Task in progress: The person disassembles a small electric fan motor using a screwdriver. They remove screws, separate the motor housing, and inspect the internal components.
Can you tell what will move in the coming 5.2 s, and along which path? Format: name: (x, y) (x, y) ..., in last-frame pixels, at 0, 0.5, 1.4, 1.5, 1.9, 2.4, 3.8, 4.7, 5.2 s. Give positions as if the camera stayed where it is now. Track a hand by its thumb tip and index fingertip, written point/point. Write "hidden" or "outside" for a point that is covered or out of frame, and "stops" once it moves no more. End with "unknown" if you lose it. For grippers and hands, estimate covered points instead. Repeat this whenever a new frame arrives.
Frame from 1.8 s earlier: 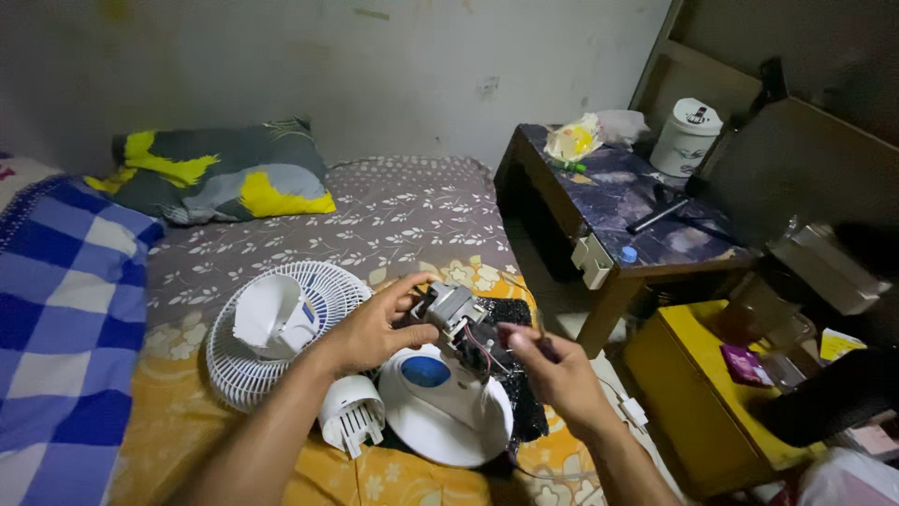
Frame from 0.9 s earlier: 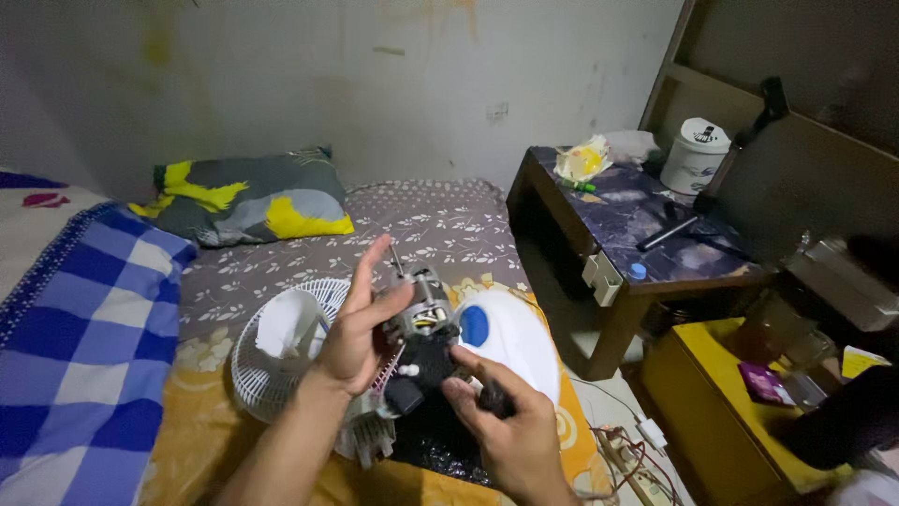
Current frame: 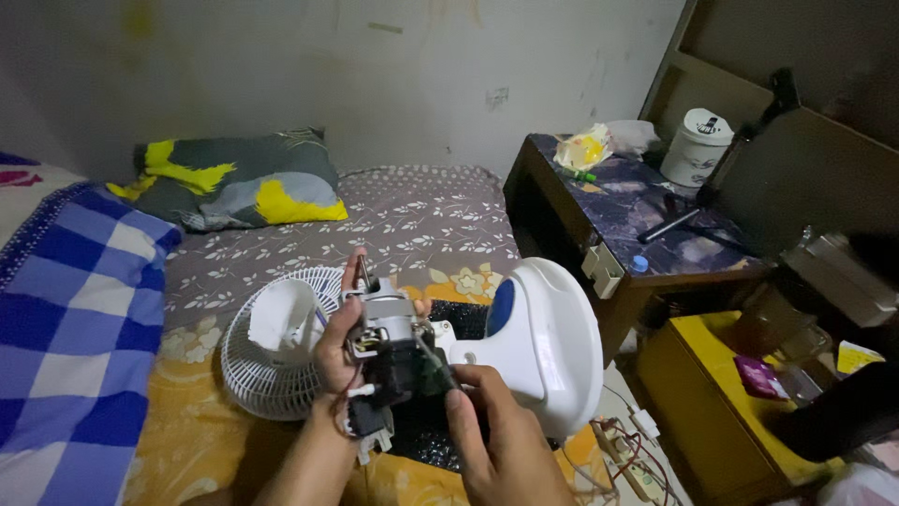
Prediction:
black-handled screwdriver: (447, 374) (452, 369) (462, 367) (466, 366) (471, 357) (485, 346) (445, 376) (437, 399) (436, 391)
white and blue fan body: (523, 351) (523, 333) (539, 316) (542, 314) (534, 293) (534, 287) (477, 326) (464, 341) (465, 343)
motor rotor with shaft and metal end bracket: (381, 297) (383, 296) (389, 287) (390, 286) (396, 276) (398, 270) (369, 309) (376, 327) (378, 331)
motor stator with copper coils: (388, 322) (393, 320) (404, 311) (406, 309) (414, 297) (416, 289) (383, 331) (387, 350) (389, 354)
left hand: (353, 308)/(365, 249) (359, 313)/(361, 247) (368, 309)/(362, 231) (371, 308)/(364, 228) (384, 298)/(365, 217) (386, 287)/(363, 210) (359, 327)/(344, 257) (373, 350)/(356, 282) (371, 348)/(355, 285)
right hand: (454, 399)/(451, 375) (461, 396)/(460, 373) (480, 377)/(471, 391) (477, 375)/(478, 379) (464, 371)/(488, 353) (474, 365)/(497, 344) (460, 379)/(460, 360) (432, 409)/(455, 365) (437, 398)/(448, 369)

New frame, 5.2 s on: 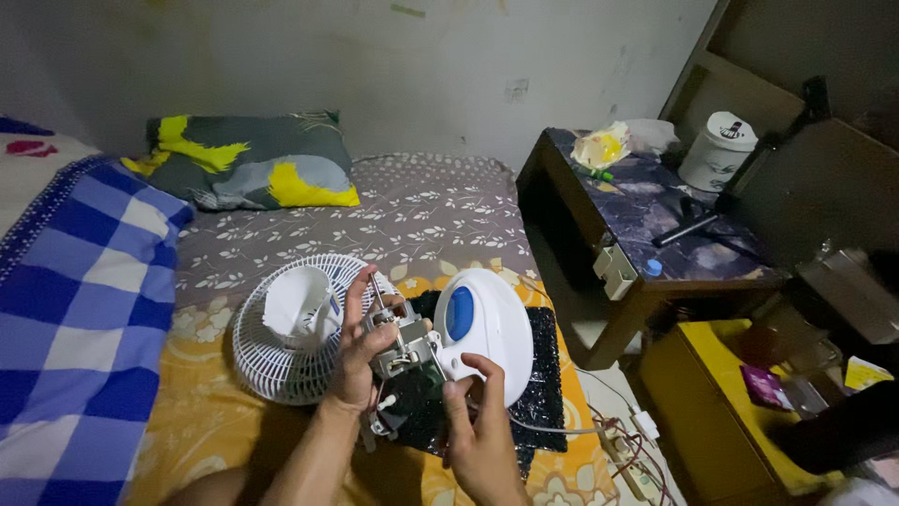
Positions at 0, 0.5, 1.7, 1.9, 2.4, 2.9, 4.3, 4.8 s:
left hand: (387, 336)/(370, 270) (383, 332)/(365, 268) (389, 336)/(374, 269) (395, 340)/(382, 271) (386, 328)/(383, 269) (379, 315)/(375, 265) stops
right hand: (449, 388)/(460, 359) (445, 397)/(464, 357) (443, 401)/(455, 363) (443, 403)/(469, 350) (448, 402)/(473, 352) (440, 403)/(460, 353) (453, 390)/(444, 380) (448, 384)/(434, 376)

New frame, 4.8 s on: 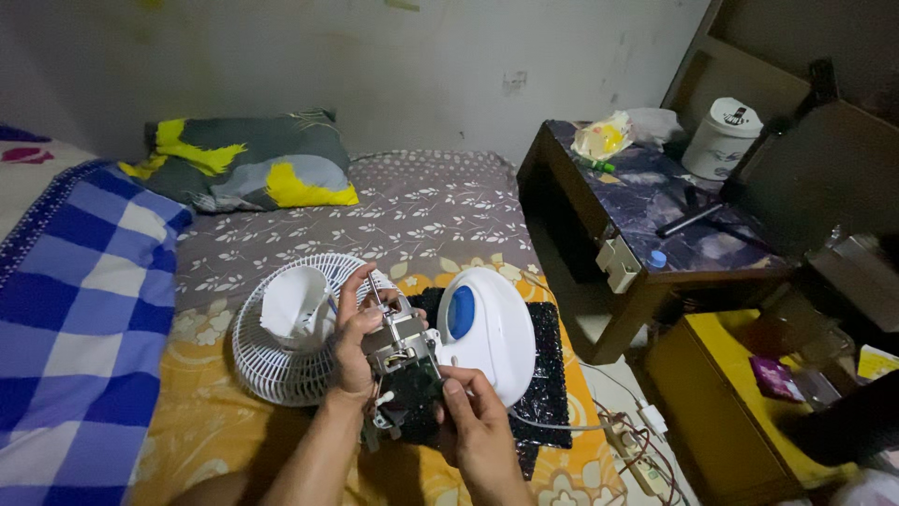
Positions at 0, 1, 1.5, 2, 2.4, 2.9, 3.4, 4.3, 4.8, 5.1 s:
black-handled screwdriver: (442, 381) (449, 386) (451, 380) (457, 375) (490, 368) (472, 342) (477, 346) (481, 363) (510, 374) (556, 299)
white and blue fan body: (483, 333) (483, 332) (486, 333) (483, 335) (484, 334) (487, 330) (489, 329) (490, 332) (497, 329) (485, 363)
motor rotor with shaft and metal end bracket: (392, 318) (391, 317) (396, 317) (398, 316) (397, 317) (396, 317) (399, 312) (406, 304) (434, 298) (449, 269)
motor stator with copper coils: (400, 339) (400, 338) (404, 338) (405, 337) (404, 339) (405, 341) (407, 335) (412, 330) (441, 327) (470, 288)
left hand: (374, 316)/(374, 266) (371, 319)/(372, 267) (379, 318)/(377, 266) (384, 318)/(381, 265) (386, 320)/(383, 266) (386, 321)/(383, 266) (386, 306)/(380, 263) (393, 291)/(393, 251) (416, 279)/(422, 252) (424, 287)/(413, 231)
right hand: (450, 382)/(437, 374) (442, 393)/(455, 363) (446, 386)/(452, 367) (455, 383)/(461, 364) (458, 369)/(456, 365) (441, 347)/(441, 357) (440, 347)/(438, 357) (452, 360)/(447, 373) (486, 360)/(477, 364) (528, 290)/(523, 304)

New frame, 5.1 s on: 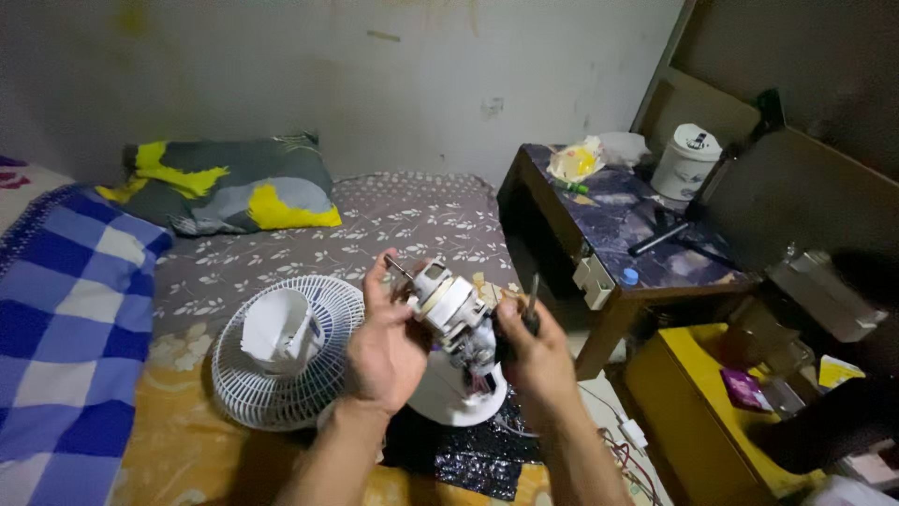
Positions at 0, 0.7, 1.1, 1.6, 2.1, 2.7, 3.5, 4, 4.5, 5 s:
black-handled screwdriver: (531, 312) (524, 282) (533, 286) (536, 286) (600, 271) (524, 307) (528, 291) (637, 299) (550, 368) (629, 333)
motor rotor with shaft and metal end bracket: (427, 285) (456, 312) (424, 301) (393, 288) (399, 279) (455, 292) (477, 297) (438, 270) (463, 288) (457, 270)
motor stator with copper coils: (448, 304) (485, 313) (494, 316) (491, 314) stops
long metal screw: hidden hidden hidden hidden (556, 259) hidden hidden (578, 281) hidden hidden
left hand: (402, 303)/(392, 249) (476, 343)/(435, 279) (430, 325)/(412, 272) (383, 306)/(380, 264) (360, 287)/(397, 264) (428, 323)/(428, 265) (431, 304)/(447, 256) (389, 270)/(415, 250) (418, 284)/(443, 274) (406, 258)/(442, 262)
right hand: (504, 304)/(500, 318) (501, 286)/(503, 293) (514, 288)/(510, 295) (516, 289)/(513, 297) (568, 265)/(565, 264) (478, 325)/(480, 306) (512, 300)/(489, 332) (599, 295)/(583, 268) (529, 373)/(530, 373) (594, 320)/(582, 314)

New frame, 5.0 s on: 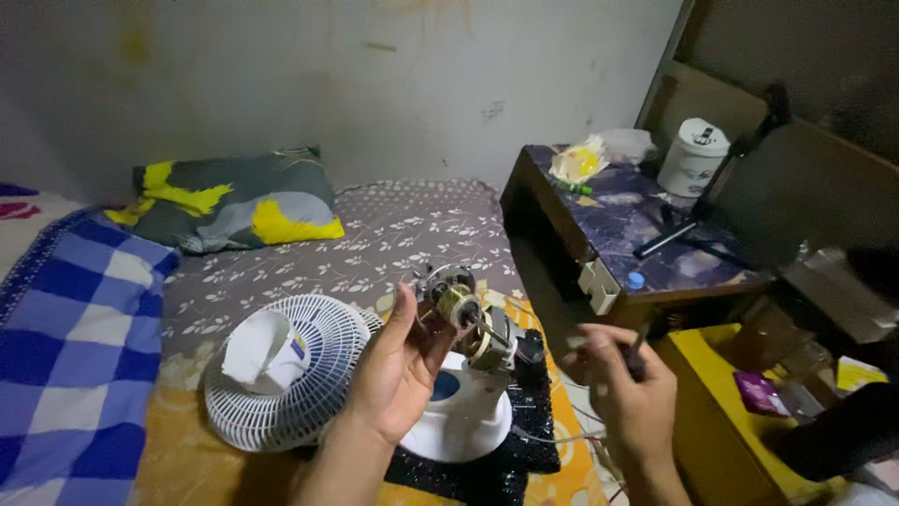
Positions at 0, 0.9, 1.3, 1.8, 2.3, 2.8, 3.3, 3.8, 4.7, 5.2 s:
black-handled screwdriver: (635, 357) (563, 313) (585, 300) (595, 340) (588, 326) (571, 310) (582, 329) (593, 353) (584, 356) (584, 357)
motor rotor with shaft and metal end bracket: (452, 299) (475, 268) (496, 273) (476, 271) (490, 293) (500, 316) (510, 280) (553, 300) stops
motor stator with copper coils: (492, 339) (492, 339) (492, 339) (492, 339) (492, 339) (492, 339) (492, 339) (487, 331) (479, 333) (463, 327)
left hand: (399, 290)/(437, 291) (412, 255)/(457, 267) (438, 275)/(458, 278) (407, 252)/(477, 260) (497, 349)/(455, 277) (535, 379)/(418, 253) (453, 276)/(434, 237) (475, 341)/(478, 308) (483, 368)/(471, 315) (469, 356)/(461, 309)
right hand: (598, 344)/(586, 337) (481, 304)/(540, 226) (487, 292)/(522, 261) (489, 310)/(527, 254) (538, 311)/(518, 276) (537, 315)/(510, 300) (558, 319)/(531, 337) (564, 332)/(562, 359) (563, 336)/(549, 349) (566, 341)/(555, 353)

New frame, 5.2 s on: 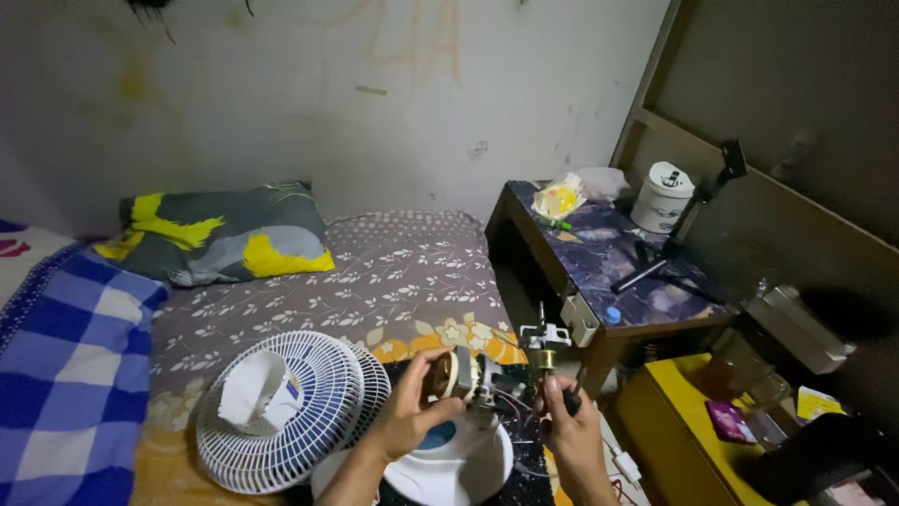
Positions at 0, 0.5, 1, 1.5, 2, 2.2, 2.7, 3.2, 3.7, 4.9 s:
black-handled screwdriver: (570, 399) (561, 405) (598, 377) (573, 382) (586, 385) (569, 389) (561, 425) (558, 426) (560, 400) (537, 366)
motor rotor with shaft and metal end bracket: (544, 346) (531, 356) (567, 318) (524, 327) (524, 347) (520, 334) (562, 367) (555, 365) (551, 365) (538, 331)
motor stator with copper coils: (455, 374) (448, 378) (440, 381) (435, 384) (437, 386) (438, 386) (447, 384) (449, 384) (445, 386) (437, 375)
left hand: (461, 403)/(452, 355) (448, 405)/(442, 358) (443, 407)/(435, 358) (435, 413)/(427, 359) (423, 394)/(428, 364) (426, 390)/(431, 365) (434, 402)/(438, 364) (448, 408)/(441, 365) (440, 405)/(439, 361) (424, 340)/(442, 377)
right hand: (552, 383)/(543, 395) (541, 390)/(530, 395) (578, 353)/(565, 360) (547, 365)/(539, 370) (560, 368)/(544, 368) (542, 382)/(523, 366) (551, 413)/(554, 403) (549, 404)/(553, 407) (526, 398)/(527, 407) (508, 354)/(503, 358)

